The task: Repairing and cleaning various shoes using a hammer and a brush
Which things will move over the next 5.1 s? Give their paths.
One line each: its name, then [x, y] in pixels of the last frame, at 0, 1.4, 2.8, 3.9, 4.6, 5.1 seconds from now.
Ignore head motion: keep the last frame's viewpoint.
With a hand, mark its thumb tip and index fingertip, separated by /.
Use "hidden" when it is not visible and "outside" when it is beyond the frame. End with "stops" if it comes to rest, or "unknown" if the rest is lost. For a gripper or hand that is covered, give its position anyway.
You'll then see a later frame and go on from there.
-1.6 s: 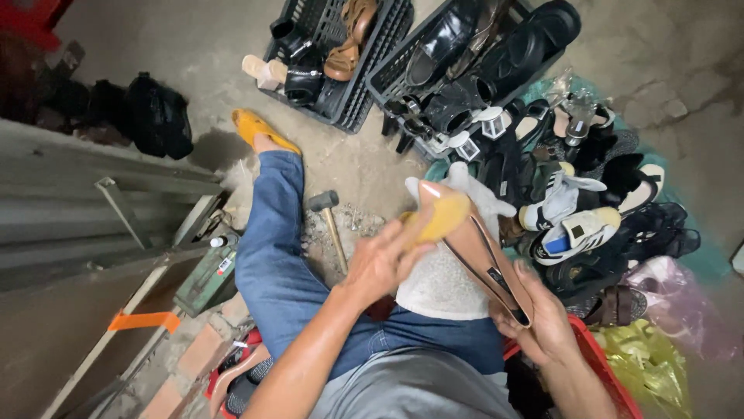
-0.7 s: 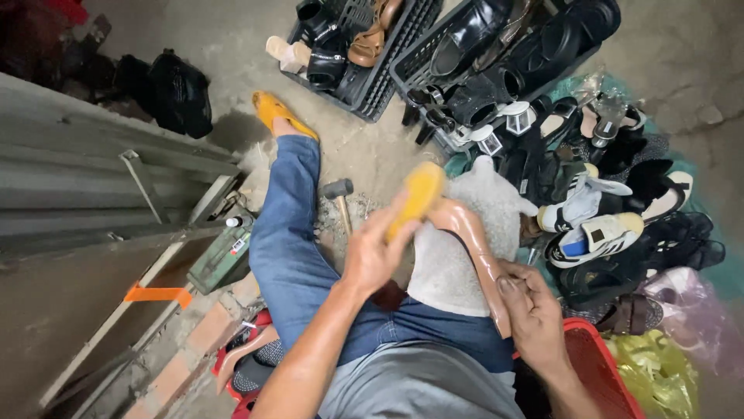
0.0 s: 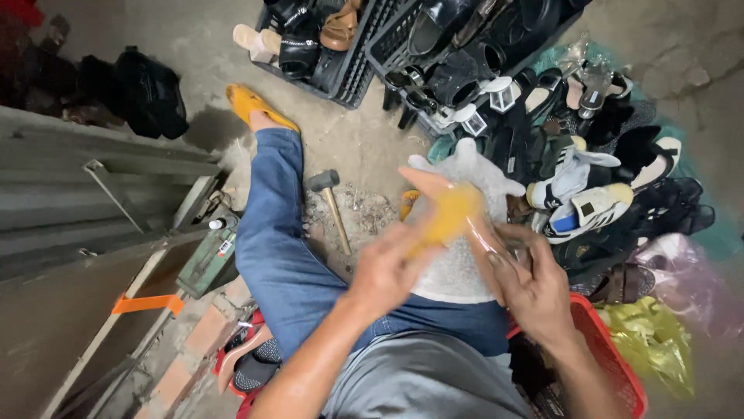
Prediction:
nude patent high-heel shoe: [474, 227] [465, 190] [481, 230] [483, 225] [456, 191] [467, 224]
yellow shoe brush: [446, 218] [475, 249] [422, 213] [417, 211] [463, 253] [448, 226]
left hand: [440, 252]/[432, 221] [458, 274]/[462, 238] [425, 240]/[424, 214] [412, 241]/[406, 203] [441, 279]/[443, 255] [426, 250]/[430, 213]
right hand: [496, 257]/[507, 228] [524, 213]/[496, 216] [498, 272]/[516, 226] [502, 276]/[524, 233] [464, 270]/[495, 257] [477, 287]/[512, 282]

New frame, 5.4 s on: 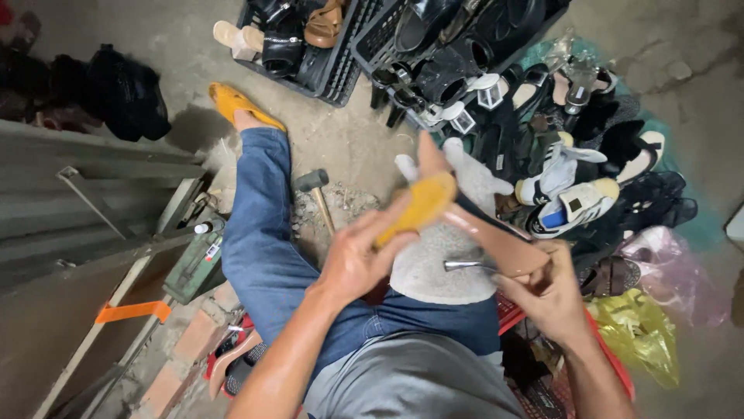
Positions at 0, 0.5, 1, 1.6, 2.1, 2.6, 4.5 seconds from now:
nude patent high-heel shoe: [477, 223] [505, 184] [273, 251] [240, 401] [250, 405] [242, 413] [242, 413]
yellow shoe brush: [418, 207] [395, 223] [251, 292] outside [253, 396] [216, 331] [239, 297]
tan strappy sandal: hidden hidden hidden hidden hidden outside [487, 219]
left hand: [409, 235]/[404, 195] [399, 253]/[385, 212] [296, 284]/[299, 297] [242, 398]/[247, 398] [279, 374]/[281, 377] [242, 334]/[236, 332] [256, 304]/[265, 319]
right hand: [497, 282]/[529, 250] [522, 254]/[547, 253] [339, 323]/[325, 308] [387, 283]/[376, 254] [363, 266]/[348, 238] [345, 151]/[343, 136] [533, 285]/[536, 267]

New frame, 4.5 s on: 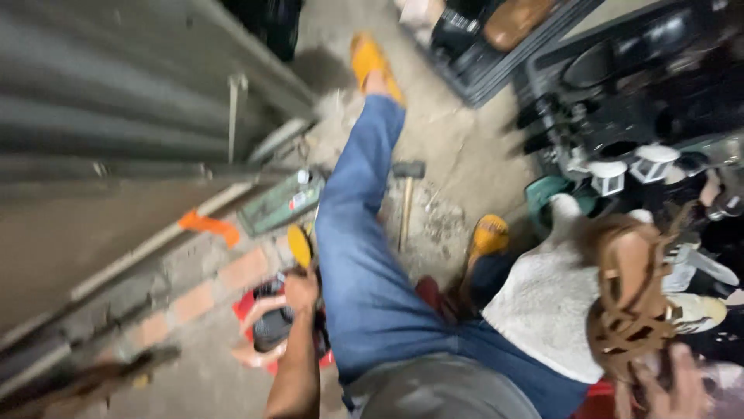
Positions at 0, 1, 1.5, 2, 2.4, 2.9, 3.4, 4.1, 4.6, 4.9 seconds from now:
rubber mallet with wooden handle: [408, 190] [411, 187] [412, 181] [435, 151] [521, 243] [501, 312] [562, 305] [535, 259] [622, 288] [648, 295]
tan strappy sandal: [631, 300] hidden hidden [713, 280] outside outside outside outside outside outside
left hand: [311, 261]/[311, 277] [414, 198]/[396, 188] [404, 109]/[398, 104] [434, 188]/[429, 198] [515, 271]/[507, 258] [557, 318]/[550, 326] [545, 331]/[538, 335] [536, 296]/[536, 279] [607, 306]/[617, 284] [622, 312]/[625, 297]

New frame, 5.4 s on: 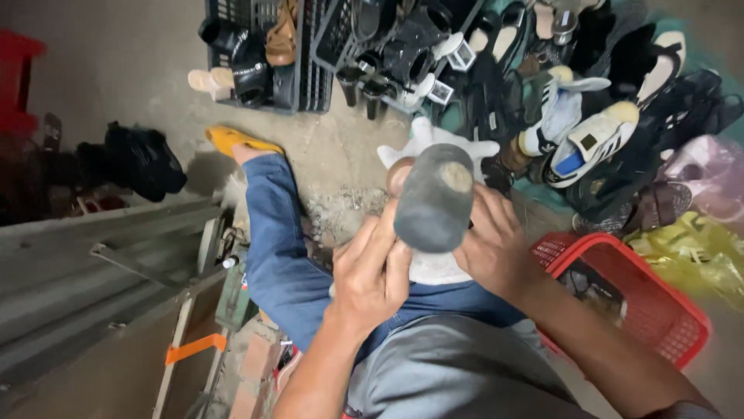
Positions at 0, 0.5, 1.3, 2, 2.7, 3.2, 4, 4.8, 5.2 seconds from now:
rubber mallet with wooden handle: [430, 207] [398, 197] [379, 213] [412, 220] [420, 220] [417, 278] [386, 220] [405, 214] [393, 205]
tan strappy sandal: [401, 178] [439, 204] [454, 209] [454, 193] [461, 185] [472, 163] [468, 164] [445, 178] [463, 188]
left hand: [409, 229]/[406, 188] [385, 223]/[385, 205] [374, 241]/[382, 239] [400, 245]/[401, 234] [408, 247]/[406, 227] [400, 280]/[400, 253] [384, 253]/[386, 240] [399, 239]/[391, 214] [390, 230]/[384, 205]
right hand: [444, 227]/[447, 225] [430, 232]/[440, 208] [436, 191]/[448, 166] [442, 159]/[457, 116] [454, 149]/[467, 115] [480, 131]/[503, 104] [498, 154]/[541, 125] [475, 206]/[478, 163] [473, 199]/[490, 182]

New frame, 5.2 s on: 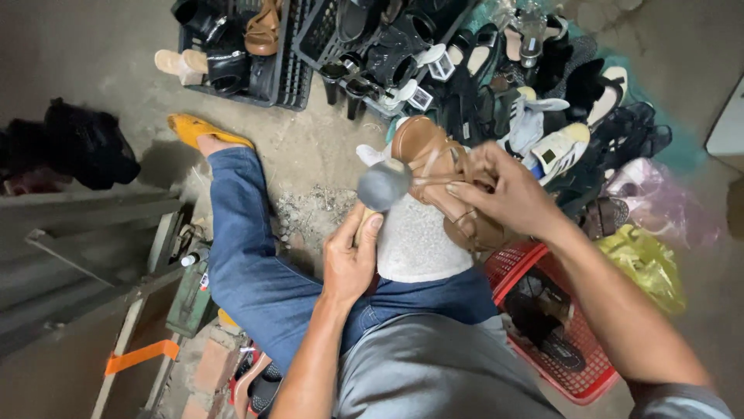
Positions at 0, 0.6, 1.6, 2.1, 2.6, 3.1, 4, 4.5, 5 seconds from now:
rubber mallet with wooden handle: [380, 194] [372, 191] [357, 243] [394, 212] [384, 212] [406, 223] [416, 252] [401, 220] [386, 198]
left hand: [376, 219]/[371, 193] [370, 216]/[365, 192] [364, 257]/[367, 271] [389, 236]/[386, 213] [374, 244]/[375, 225] [394, 252]/[393, 252] [399, 270]/[387, 287] [395, 240]/[397, 252] [371, 222]/[371, 230]
right hand: [457, 192]/[473, 177] [421, 177]/[430, 166] [442, 164]/[450, 164] [443, 168]/[465, 139] [431, 163]/[444, 137] [430, 161]/[441, 140] [435, 158]/[447, 139] [430, 160]/[446, 135] [429, 161]/[444, 137]

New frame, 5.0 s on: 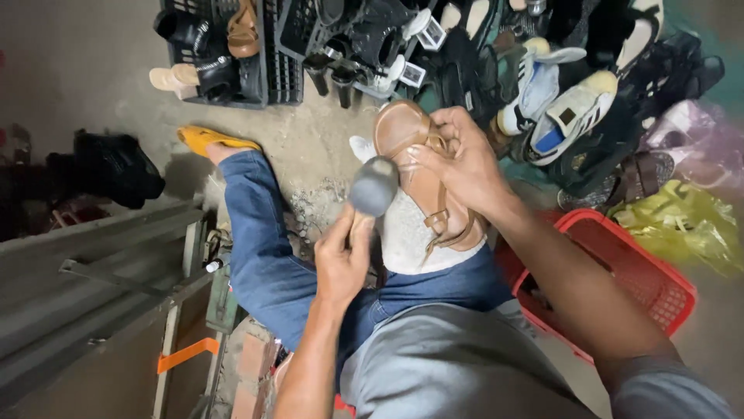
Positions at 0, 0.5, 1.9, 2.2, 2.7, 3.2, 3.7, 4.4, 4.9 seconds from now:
rubber mallet with wooden handle: [371, 196] [332, 199] [398, 219] [389, 222] [366, 239] [380, 231] [358, 264] [405, 259] [417, 253]
tan strappy sandal: [428, 175] [425, 174] [433, 175] [426, 173] [435, 175] [405, 155] [408, 156] [401, 160] [395, 155]
left hand: [358, 222]/[359, 230] [342, 225]/[349, 228] [390, 245]/[385, 218] [385, 247]/[381, 221] [361, 266]/[363, 280] [363, 265]/[360, 279] [354, 285]/[346, 312] [387, 280]/[384, 252] [403, 279]/[399, 249]
right hand: [415, 149]/[429, 119] [414, 149]/[429, 119] [458, 290]/[469, 184] [427, 231]/[468, 136] [436, 199]/[439, 147] [394, 180]/[421, 121] [400, 168]/[428, 120] [394, 169]/[415, 144] [392, 168]/[420, 140]

